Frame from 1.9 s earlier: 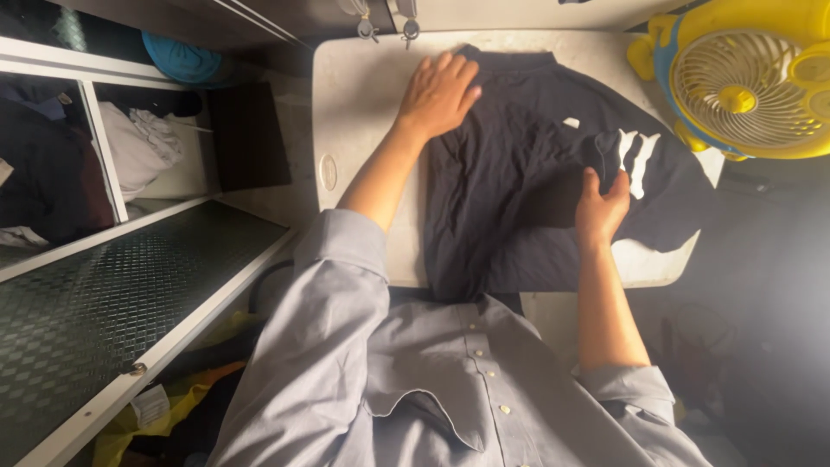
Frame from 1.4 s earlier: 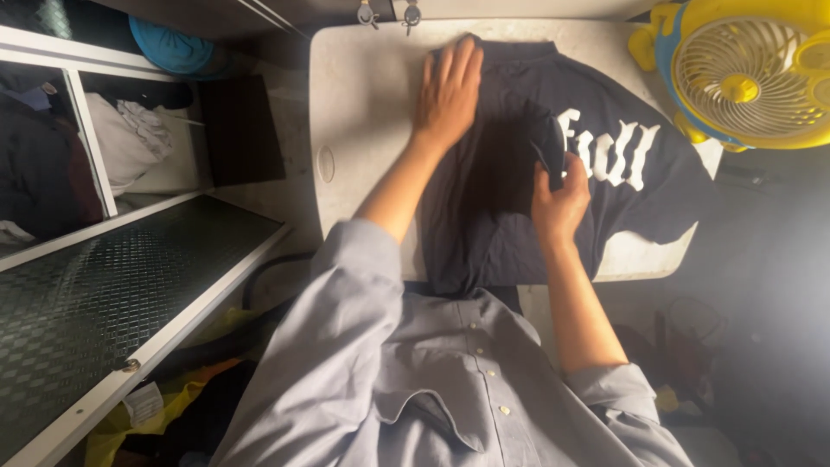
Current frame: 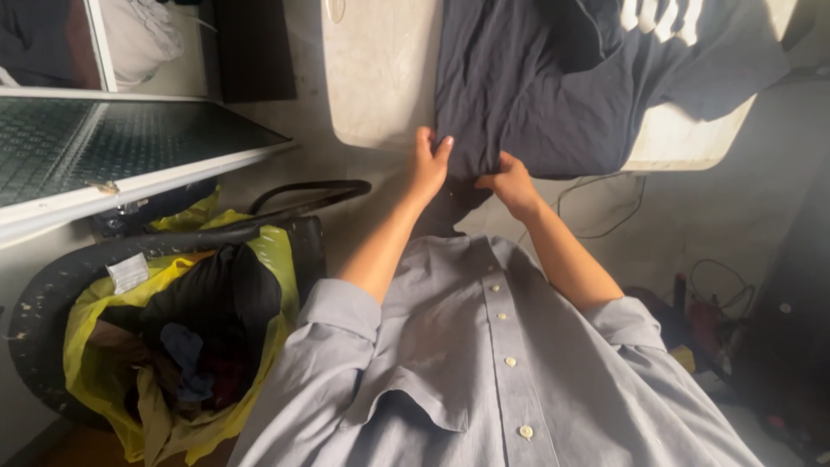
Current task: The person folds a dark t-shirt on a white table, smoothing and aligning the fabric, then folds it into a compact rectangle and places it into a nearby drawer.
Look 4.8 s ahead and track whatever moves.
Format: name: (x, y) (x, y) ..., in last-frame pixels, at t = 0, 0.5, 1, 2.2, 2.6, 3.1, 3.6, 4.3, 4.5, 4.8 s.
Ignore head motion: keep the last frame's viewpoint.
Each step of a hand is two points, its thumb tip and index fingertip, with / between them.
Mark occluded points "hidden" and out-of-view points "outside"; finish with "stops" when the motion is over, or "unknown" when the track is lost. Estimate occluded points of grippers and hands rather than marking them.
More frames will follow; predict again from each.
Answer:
dark t-shirt with white lettering: (547, 80) (550, 80) (544, 84) (540, 105) (538, 106) (537, 104) (543, 66) (565, 3) outside outside
left hand: (448, 137)/(435, 130) (447, 152)/(429, 134) (446, 186)/(439, 171) (457, 228)/(454, 214) (457, 241)/(453, 217) (429, 244)/(424, 242) (433, 175)/(424, 157) (482, 58)/(490, 32) outside outside
right hand: (478, 181)/(473, 157) (474, 179)/(472, 166) (470, 196)/(466, 184) (477, 206)/(468, 191) (464, 212)/(460, 195) (467, 192)/(473, 182) (477, 208)/(484, 190) (589, 25)/(633, 25) (603, 8)/(640, 18) (611, 0)/(634, 10)

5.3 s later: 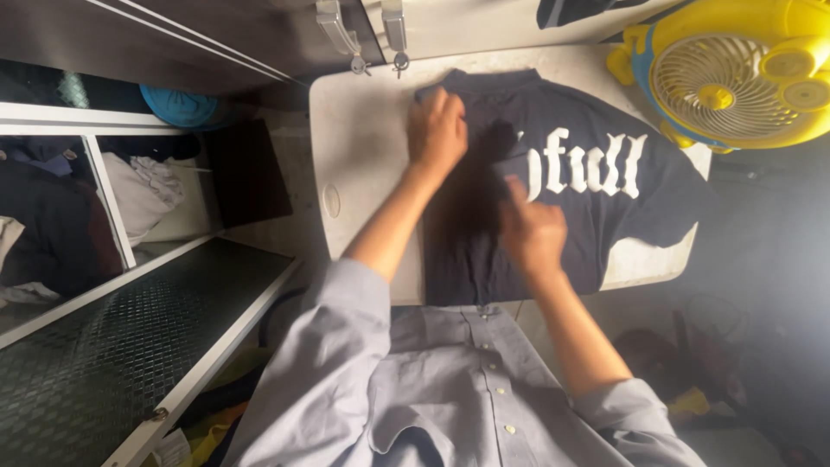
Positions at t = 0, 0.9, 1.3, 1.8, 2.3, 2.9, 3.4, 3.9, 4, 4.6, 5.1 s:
dark t-shirt with white lettering: (532, 184) (538, 189) (532, 200) (531, 190) (533, 186) (536, 189) (533, 193) (539, 197) (538, 199) (543, 199) (549, 195)
left hand: (459, 120)/(459, 114) (435, 215)/(419, 211) (423, 200)/(410, 209) (413, 218)/(402, 209) (453, 238)/(420, 225) (479, 242)/(474, 239) (461, 248)/(466, 254) (448, 228)/(433, 219) (445, 229)/(433, 221) (484, 261)/(478, 239) (609, 266)/(606, 248)
right hand: (506, 206)/(513, 179) (476, 245)/(479, 217) (468, 202)/(464, 186) (473, 214)/(471, 158) (495, 234)/(517, 214) (506, 244)/(506, 250) (524, 239)/(517, 239) (523, 261)/(530, 258) (528, 264)/(537, 257) (571, 280)/(570, 265) (673, 212)/(678, 211)

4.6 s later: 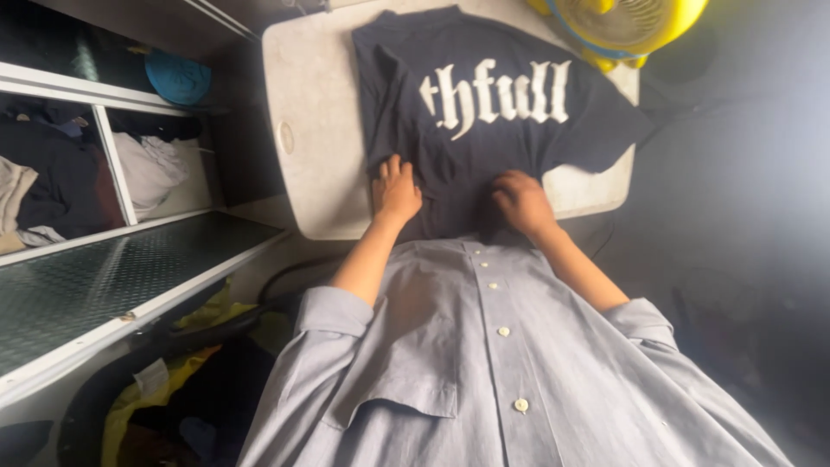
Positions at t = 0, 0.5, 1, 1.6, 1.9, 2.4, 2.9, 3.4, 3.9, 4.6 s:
dark t-shirt with white lettering: (467, 123) (474, 121) (480, 123) (446, 126) (433, 129) (421, 137) (423, 135) (424, 128) (429, 116) (467, 120)
left hand: (417, 185)/(410, 163) (519, 175)/(517, 158) (580, 140)/(556, 135) (458, 119)/(462, 127) (424, 102)/(431, 98) (379, 87)/(388, 81) (368, 132)/(373, 136) (397, 145)/(397, 140) (525, 136)/(530, 140) (623, 89)/(624, 86)
right hand: (499, 201)/(498, 187) (600, 139)/(613, 144) (557, 168)/(558, 137) (511, 207)/(522, 199) (486, 229)/(502, 224) (443, 237)/(459, 232) (440, 245)/(452, 236) (443, 232)/(456, 214) (450, 218)/(483, 198) (507, 207)/(543, 198)

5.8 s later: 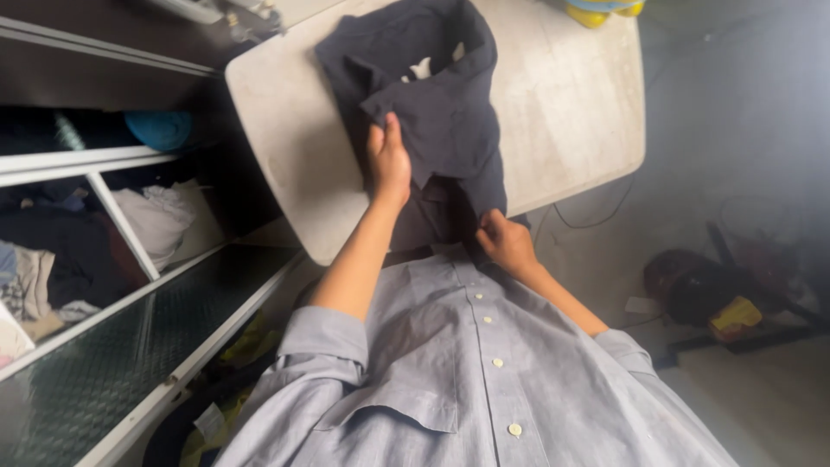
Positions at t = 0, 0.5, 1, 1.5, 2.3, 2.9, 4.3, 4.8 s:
dark t-shirt with white lettering: (428, 123) (415, 135) (417, 140) (424, 137) (423, 133) (418, 125) (414, 105) (412, 101)
left hand: (393, 112)/(402, 114) (382, 161)/(341, 150) (450, 220)/(466, 208) (458, 220)/(468, 217) (453, 219)/(471, 202) (365, 140)/(328, 128) (398, 70)/(391, 68) (385, 78)/(364, 69)
right hand: (480, 229)/(486, 221) (452, 238)/(459, 217) (488, 247)/(491, 241) (491, 243)/(499, 239) (470, 237)/(499, 223) (460, 234)/(461, 221) (449, 15)/(460, 3) (445, 16)/outside

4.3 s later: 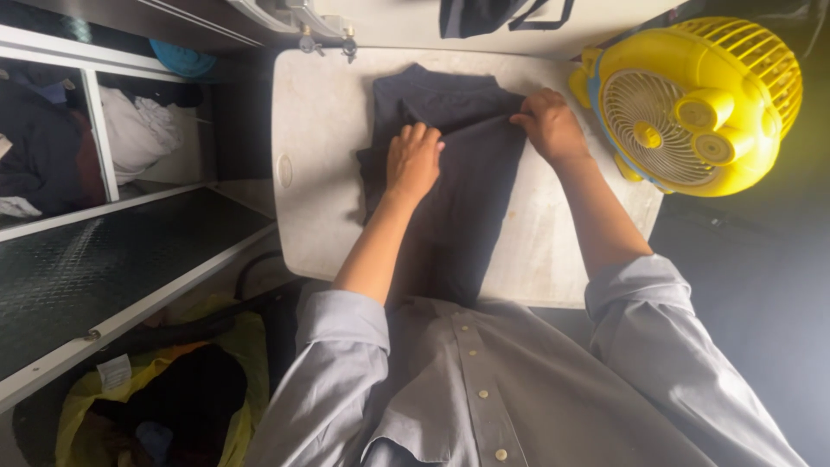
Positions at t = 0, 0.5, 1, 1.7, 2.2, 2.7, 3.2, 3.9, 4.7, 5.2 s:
dark t-shirt with white lettering: (444, 182) (445, 182) (437, 187) (429, 197) (425, 208) (442, 204) (441, 226) (429, 285) (423, 316) (416, 337)
left hand: (443, 146)/(437, 140) (428, 150)/(412, 131) (399, 195)/(391, 175) (401, 273)/(408, 242) (378, 241)/(374, 223) (384, 269)/(369, 252) (393, 289)/(383, 275) (393, 349)/(384, 322) (384, 369)/(367, 341) (379, 407)/(378, 390)
right hand: (511, 119)/(525, 113) (507, 124)/(517, 113) (443, 234)/(453, 218) (453, 249)/(470, 243) (422, 285)/(435, 271) (461, 294)/(489, 293) (452, 312)/(470, 298) (443, 371)/(450, 345) (450, 410)/(457, 403) (443, 425)/(448, 409)

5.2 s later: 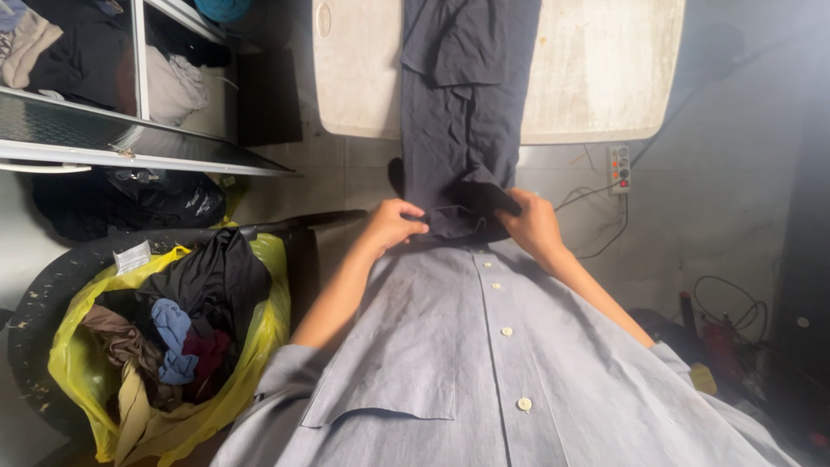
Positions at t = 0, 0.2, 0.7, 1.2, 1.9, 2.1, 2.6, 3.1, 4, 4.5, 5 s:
dark t-shirt with white lettering: (464, 114) (463, 118) (462, 117) (463, 89) (460, 2) (467, 15) (467, 25) (474, 31) outside outside outside
left hand: (425, 229)/(423, 215) (414, 226)/(414, 219) (398, 203)/(405, 191) (388, 159)/(397, 153) outside/(415, 10) (417, 20)/(402, 25) (409, 63)/(402, 68) (415, 134)/(405, 125) (402, 85)/(404, 73) (398, 37)/(392, 32) outside
right hand: (499, 210)/(502, 195) (492, 217)/(492, 198) (515, 211)/(498, 202) (521, 171)/(502, 172) outside/(519, 4) (520, 14)/(543, 31) (517, 79)/(532, 89) (508, 123)/(522, 114) (522, 89)/(521, 70) (530, 70)/(530, 54) outside

